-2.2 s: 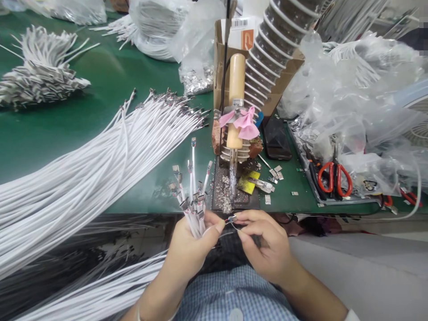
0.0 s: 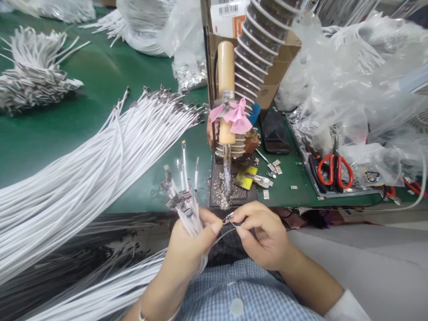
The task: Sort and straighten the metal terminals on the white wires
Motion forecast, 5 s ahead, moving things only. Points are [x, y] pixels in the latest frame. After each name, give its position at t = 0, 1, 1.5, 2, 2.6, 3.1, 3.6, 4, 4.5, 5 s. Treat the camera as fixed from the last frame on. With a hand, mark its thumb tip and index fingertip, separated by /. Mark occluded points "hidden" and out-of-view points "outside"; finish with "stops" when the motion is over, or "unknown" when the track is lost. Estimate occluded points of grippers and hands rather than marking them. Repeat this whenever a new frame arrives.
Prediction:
bunch of white wires with metal terminals: [191, 219] [193, 208] [195, 200] [192, 196] [191, 203] [193, 204] [193, 204] [193, 209] [188, 223] [173, 248]
thin solder wire: [229, 232] [228, 221] [229, 213] [228, 210] [228, 211] [228, 212] [226, 213] [226, 216] hidden hidden
left hand: [219, 222]/[215, 228] [220, 214]/[219, 220] [219, 208]/[219, 216] [218, 203]/[217, 208] [218, 209]/[218, 216] [218, 211]/[219, 219] [219, 208]/[220, 215] [220, 213]/[219, 223] [212, 221]/[212, 232] [184, 244]/[186, 259]
right hand: [242, 232]/[241, 235] [243, 222]/[238, 225] [242, 216]/[244, 219] [240, 210]/[240, 215] unknown

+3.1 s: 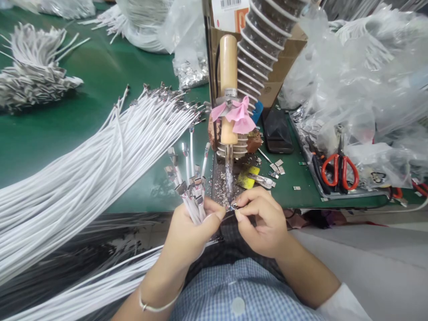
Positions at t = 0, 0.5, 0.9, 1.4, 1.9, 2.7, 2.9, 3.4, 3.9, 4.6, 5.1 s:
bunch of white wires with metal terminals: [194, 205] [194, 205] [194, 211] [189, 226] [174, 250] [178, 242] [184, 248] [202, 250] [199, 253] [209, 253] [205, 253]
thin solder wire: [229, 214] [228, 215] [228, 218] hidden hidden [220, 253] [219, 253] hidden hidden hidden hidden
left hand: [220, 212]/[220, 221] [221, 210]/[221, 217] [221, 215]/[221, 225] [214, 223]/[214, 234] [185, 247]/[187, 261] [188, 236]/[195, 233] [197, 244]/[204, 244] [214, 252]/[216, 263] [214, 255]/[218, 258] [223, 262]/[227, 267] [220, 257]/[221, 258]
right hand: [240, 216]/[242, 220] [240, 215]/[237, 219] [240, 223]/[238, 227] [245, 248]/[242, 259] [211, 260]/[201, 255] [236, 254]/[240, 252] [240, 261]/[247, 257] [223, 244]/[224, 244] [231, 242]/[227, 240] [221, 249]/[218, 239] [221, 244]/[221, 240]

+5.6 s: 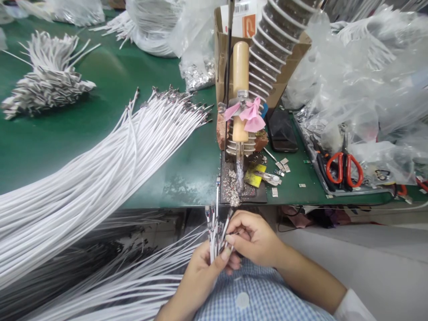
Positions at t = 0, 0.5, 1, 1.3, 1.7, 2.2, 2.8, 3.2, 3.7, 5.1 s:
bunch of white wires with metal terminals: [217, 245] [199, 238] [215, 245] [213, 243] [212, 244] [214, 244] [216, 246] [215, 246] [216, 248] [202, 245]
left hand: [232, 250]/[235, 253] [212, 235]/[214, 236] [232, 253]/[228, 252] [227, 245]/[224, 250] [227, 246]/[225, 246] [222, 242]/[226, 247] [226, 248]/[228, 252] [224, 246]/[227, 247] [226, 247]/[230, 247] [206, 232]/[211, 227]
right hand: [229, 240]/[228, 236] [242, 241]/[245, 241] [226, 243]/[226, 245] [231, 238]/[235, 242] [233, 239]/[237, 244] [230, 228]/[231, 236] [230, 229]/[230, 230] [228, 235]/[236, 239] [230, 230]/[235, 236] [222, 250]/[228, 249]

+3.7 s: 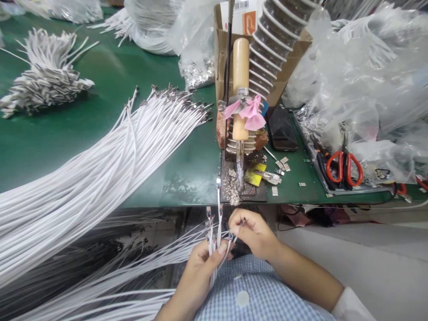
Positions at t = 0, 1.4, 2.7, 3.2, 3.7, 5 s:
bunch of white wires with metal terminals: [215, 247] [201, 244] [221, 245] [220, 245] [220, 246] [225, 246]
left hand: [226, 246]/[230, 246] [205, 230]/[210, 226] [230, 246]/[234, 257] [226, 243]/[232, 252] [225, 243]/[231, 253] [228, 247]/[236, 255]
right hand: [230, 228]/[235, 235] [221, 249]/[228, 248] [225, 234]/[226, 238] [227, 233]/[230, 239] [226, 234]/[232, 242] [228, 233]/[233, 235]

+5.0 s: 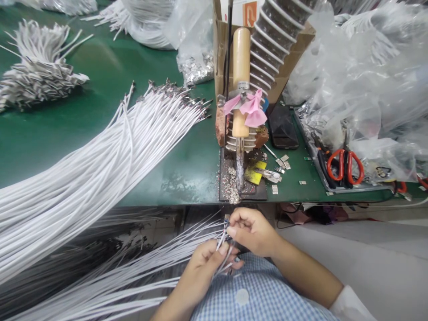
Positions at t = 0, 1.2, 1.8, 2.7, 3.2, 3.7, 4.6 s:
bunch of white wires with metal terminals: [224, 245] [224, 243] [222, 243] [224, 246] [224, 245] [139, 275] [139, 275]
left hand: [227, 246]/[235, 253] [229, 243]/[233, 247] [224, 242]/[227, 245] [231, 245]/[234, 250] [227, 247]/[232, 253] [225, 232]/[233, 229] [230, 205]/[235, 203]
right hand: [228, 232]/[232, 234] [234, 224]/[234, 230] [238, 230]/[236, 228] [234, 239]/[234, 241] [239, 241]/[235, 240] [256, 235]/[251, 246] [252, 204]/[250, 206]

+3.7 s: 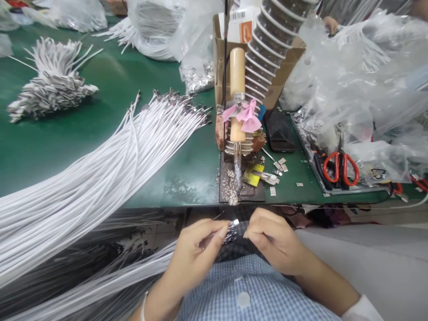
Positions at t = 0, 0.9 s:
left hand: [225, 232]/[232, 230] [229, 206]/[234, 204]
right hand: [254, 234]/[249, 245] [250, 204]/[248, 206]

